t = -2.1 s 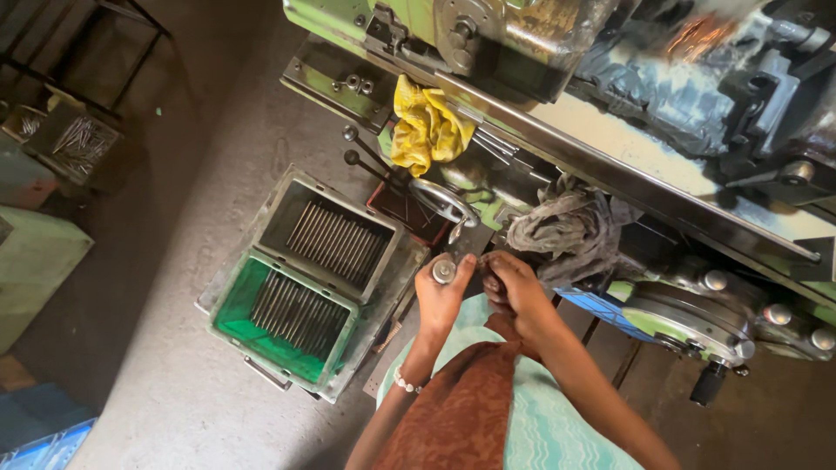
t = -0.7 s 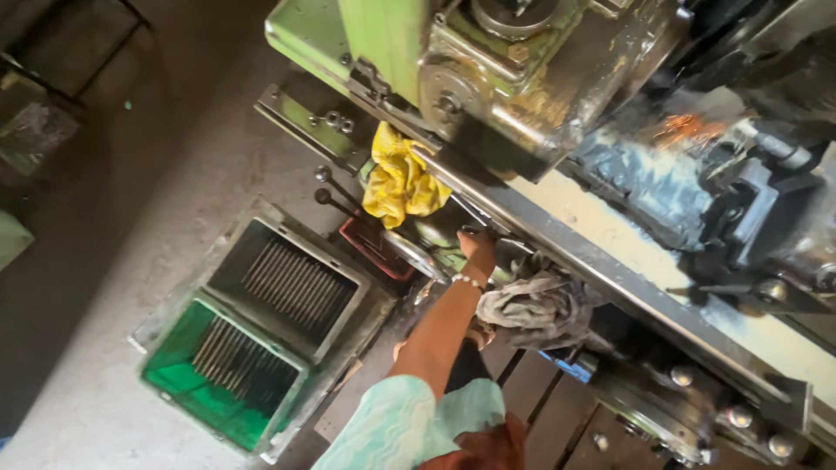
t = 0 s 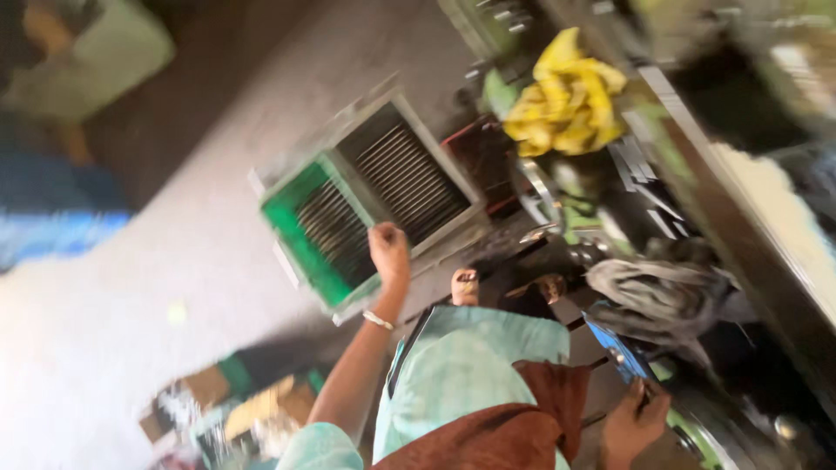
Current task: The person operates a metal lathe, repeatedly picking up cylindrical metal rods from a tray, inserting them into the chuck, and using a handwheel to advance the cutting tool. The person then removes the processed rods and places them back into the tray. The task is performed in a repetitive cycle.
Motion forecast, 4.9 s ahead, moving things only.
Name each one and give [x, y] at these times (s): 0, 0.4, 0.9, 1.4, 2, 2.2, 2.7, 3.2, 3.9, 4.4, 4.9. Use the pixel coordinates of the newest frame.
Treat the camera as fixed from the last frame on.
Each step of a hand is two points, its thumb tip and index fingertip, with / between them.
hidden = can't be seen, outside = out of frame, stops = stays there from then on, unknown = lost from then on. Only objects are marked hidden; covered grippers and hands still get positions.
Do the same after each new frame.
small steel wrench: [644, 396] [597, 342] [608, 353] [560, 314] [608, 341] [629, 353] [703, 394] [741, 370] [799, 334] [825, 348] outside
steel rod: hidden hidden hidden [422, 227] [495, 268] [528, 286] [647, 352] [665, 331] [691, 302] [763, 278] outside
round steel drive dog with screw: [388, 234] [398, 231] [409, 229] [422, 226] [609, 272] [629, 279] [691, 342] [754, 408] [756, 270] [777, 278] outside
left hand: [398, 231]/[392, 228] [384, 256]/[392, 240] [399, 249]/[400, 240] [431, 236]/[435, 228] [611, 274]/[607, 292] [635, 289]/[634, 302] [690, 322]/[675, 350] [726, 428]/[758, 398] [755, 247]/[759, 288] [788, 286]/[743, 300] outside
right hand: [636, 383]/[638, 387] [604, 347]/[610, 346] [620, 360]/[627, 359] [580, 318]/[585, 308] [650, 318]/[653, 312] [662, 341]/[665, 337] [690, 394]/[722, 404] [703, 385]/[687, 392] [784, 348]/[822, 359] [802, 360]/outside outside

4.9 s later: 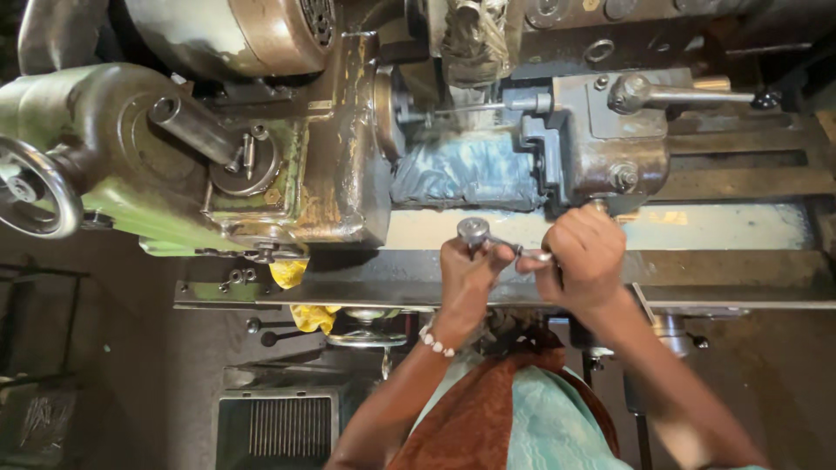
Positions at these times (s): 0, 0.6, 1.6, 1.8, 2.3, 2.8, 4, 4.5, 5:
small steel wrench: [536, 256] [571, 186] hidden hidden hidden hidden [653, 314] [627, 318] [596, 323]
flat steel snap gauge: hidden hidden hidden hidden hidden hidden [627, 280] [529, 321] [567, 294]
tailstock lever with black knob: [699, 97] [699, 97] [692, 123] [694, 114] [693, 109] [692, 122] [687, 98] stops
steel rod: [473, 238] [518, 178] [475, 163] [470, 154] [470, 123] [473, 121] [467, 110] stops
steel rod: [468, 110] [468, 110] [467, 135] [467, 139] [480, 134] [482, 134] [494, 234] [491, 287] [513, 306]
round steel drive dog with screw: [473, 231] [519, 170] [447, 131] [427, 151] [435, 126] [435, 124] [431, 115] stops
round steel drive dog with screw: [428, 116] [428, 116] [439, 128] [440, 130] [425, 153] [425, 150] [483, 180] [493, 225] [483, 238]
left hand: [511, 247]/[497, 262] [542, 165]/[531, 202] [464, 108]/[463, 110] [452, 117]/[444, 109] [449, 119]/[443, 109] [449, 120]/[441, 111] [473, 189]/[498, 192] [483, 228]/[523, 237] [516, 267]/[520, 245]
right hand: [522, 243]/[556, 246] [575, 181]/[581, 196] [728, 151]/[761, 151] [735, 133]/[766, 133] [732, 122]/[767, 117] [733, 155]/[765, 157] [627, 288]/[618, 288] [533, 318]/[534, 305] [566, 296]/[555, 298]

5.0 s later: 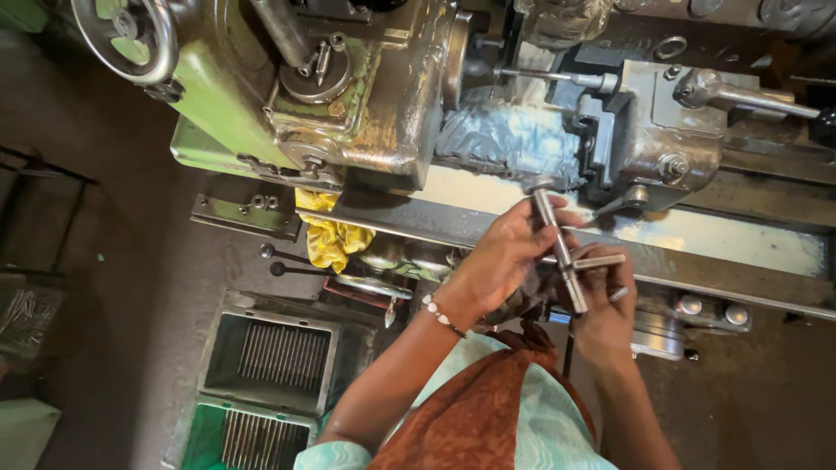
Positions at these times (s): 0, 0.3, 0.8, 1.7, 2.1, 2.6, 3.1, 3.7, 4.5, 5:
small steel wrench: [618, 295] [620, 296] [616, 297] [558, 333] [727, 284] [537, 307] [533, 320] [533, 329] [534, 324] [591, 338]
flat steel snap gauge: [596, 264] [596, 265] [593, 270] [534, 309] [721, 241] [516, 271] [529, 287] [543, 303] [523, 301] [533, 331]
steel rod: [559, 248] [562, 249] [558, 256] [507, 252] [357, 251] [490, 267] [515, 250] [550, 252] [528, 254] [526, 275]
round steel drive dog with screw: [538, 185] [544, 186] [533, 193] [510, 212] [336, 179] [499, 209] [527, 224] [554, 247] [528, 252] [527, 274]
left hand: [556, 225]/[563, 207] [562, 232]/[568, 212] [558, 235]/[559, 225] [512, 231]/[520, 253] [340, 188]/[384, 207] [489, 218]/[525, 230] [516, 231]/[545, 234] [547, 257]/[568, 256] [522, 278]/[524, 266] [530, 306]/[533, 296]
right hand: [595, 264]/[582, 267] [599, 264]/[590, 267] [597, 273]/[580, 277] [542, 315]/[542, 288] [699, 240]/[696, 234] [533, 272]/[526, 255] [527, 283]/[536, 271] [524, 285]/[533, 281] [535, 306]/[534, 275] [542, 322]/[541, 306]

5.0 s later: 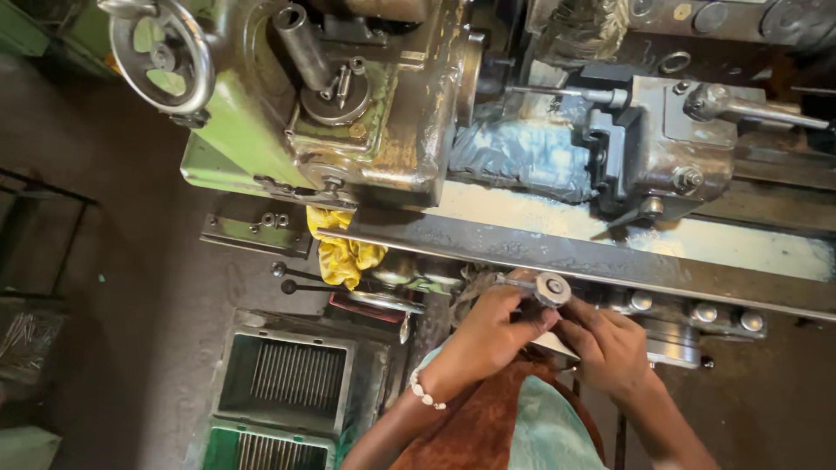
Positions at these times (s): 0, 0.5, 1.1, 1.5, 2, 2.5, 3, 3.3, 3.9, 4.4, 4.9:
grey cloth rag: [473, 294] [473, 294] [473, 294] [473, 294] [504, 298] [671, 388] [636, 384] [646, 378] [633, 379] [639, 369] [643, 366]
small steel wrench: [611, 349] [659, 359] [713, 348] hidden hidden hidden hidden hidden hidden hidden hidden
steel rod: [551, 290] [406, 350] [298, 394] [317, 430] [329, 424] [327, 407] [306, 458] [318, 449] [302, 440] [322, 441] [324, 441]
round steel drive dog with screw: [553, 289] [396, 332] [281, 364] [317, 429] [329, 422] [328, 406] [306, 456] [319, 448] [303, 438] [322, 440] [324, 439]
left hand: [558, 321]/[559, 311] [428, 304]/[418, 287] [283, 349]/[303, 381] [341, 415]/[326, 436] [350, 411]/[335, 434] [349, 398]/[331, 417] [329, 440]/[308, 458] [340, 435]/[321, 456] [325, 425]/[306, 447] [340, 426]/[324, 445] [338, 429]/[313, 436]
right hand: [563, 335]/[563, 318] [636, 325]/[648, 333] [707, 347]/[717, 328] [624, 292]/[628, 290] [510, 292]/[518, 282] [671, 362]/[685, 346] [624, 339]/[625, 324] [636, 330]/[665, 342] [638, 336]/[640, 328] [642, 331]/[663, 334] [655, 324]/[680, 316]

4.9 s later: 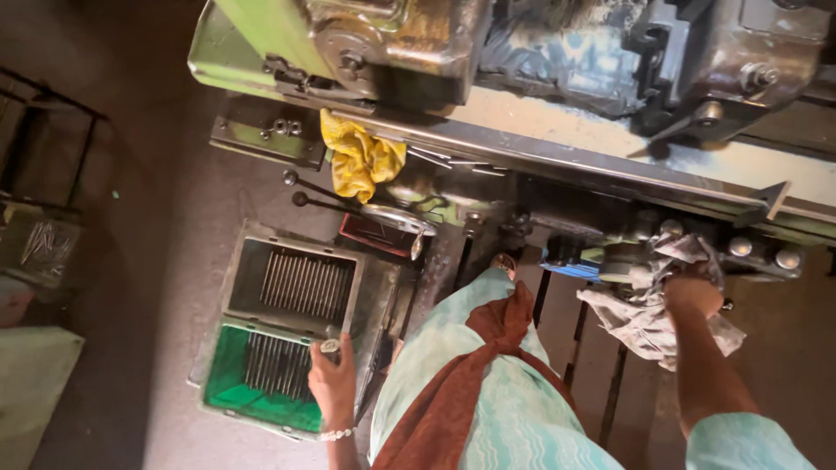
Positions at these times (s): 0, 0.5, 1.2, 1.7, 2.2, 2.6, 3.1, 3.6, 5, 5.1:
grey cloth rag: [657, 303] [600, 226] [545, 198] stops
small steel wrench: hidden hidden [419, 262] [438, 234] [458, 205] [474, 182] [559, 254] [558, 252] [504, 247] [482, 226]
steel rod: [330, 347] [336, 346] [389, 294] [374, 307] [394, 311] [374, 298] [356, 286] hidden hidden hidden
round steel drive dog with screw: [330, 346] [336, 345] [388, 293] [429, 306] [401, 266] [392, 264] hidden hidden [393, 283] [427, 247]
left hand: [345, 337]/[320, 342] [355, 331]/[339, 340] [401, 273]/[398, 286] [427, 287]/[417, 299] [404, 255]/[403, 268] [409, 271]/[392, 268] [368, 284]/[366, 275] [346, 294]/[344, 290] [409, 290]/[410, 280] [431, 258]/[437, 255]
right hand: [674, 267]/[701, 261] [571, 211]/[598, 197] [424, 257]/[419, 264] [455, 270]/[461, 281] [427, 253]/[433, 266] [491, 187]/[497, 186] [568, 251]/[577, 248] [567, 251]/[573, 245] [493, 253]/[497, 248] [477, 231]/[484, 231]

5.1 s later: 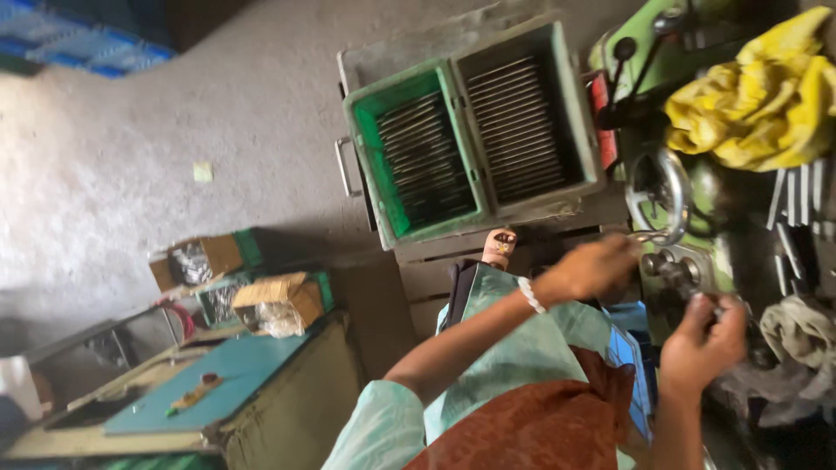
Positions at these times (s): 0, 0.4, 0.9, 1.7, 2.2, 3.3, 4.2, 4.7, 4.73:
small steel wrench: [705, 300] [706, 346] [757, 434] outside outside outside outside hidden hidden
steel rod: [614, 251] [643, 331] [750, 403] [789, 396] [812, 392] outside outside outside outside
round steel drive dog with screw: [636, 240] [711, 323] [792, 406] outside outside outside outside outside outside
left hand: [628, 255]/[627, 252] [709, 306]/[667, 327] [793, 394]/[787, 407] outside outside outside outside outside outside
right hand: [696, 297]/[697, 301] [710, 356]/[717, 355] [755, 434]/[775, 442] outside/[818, 465] outside outside outside outside outside

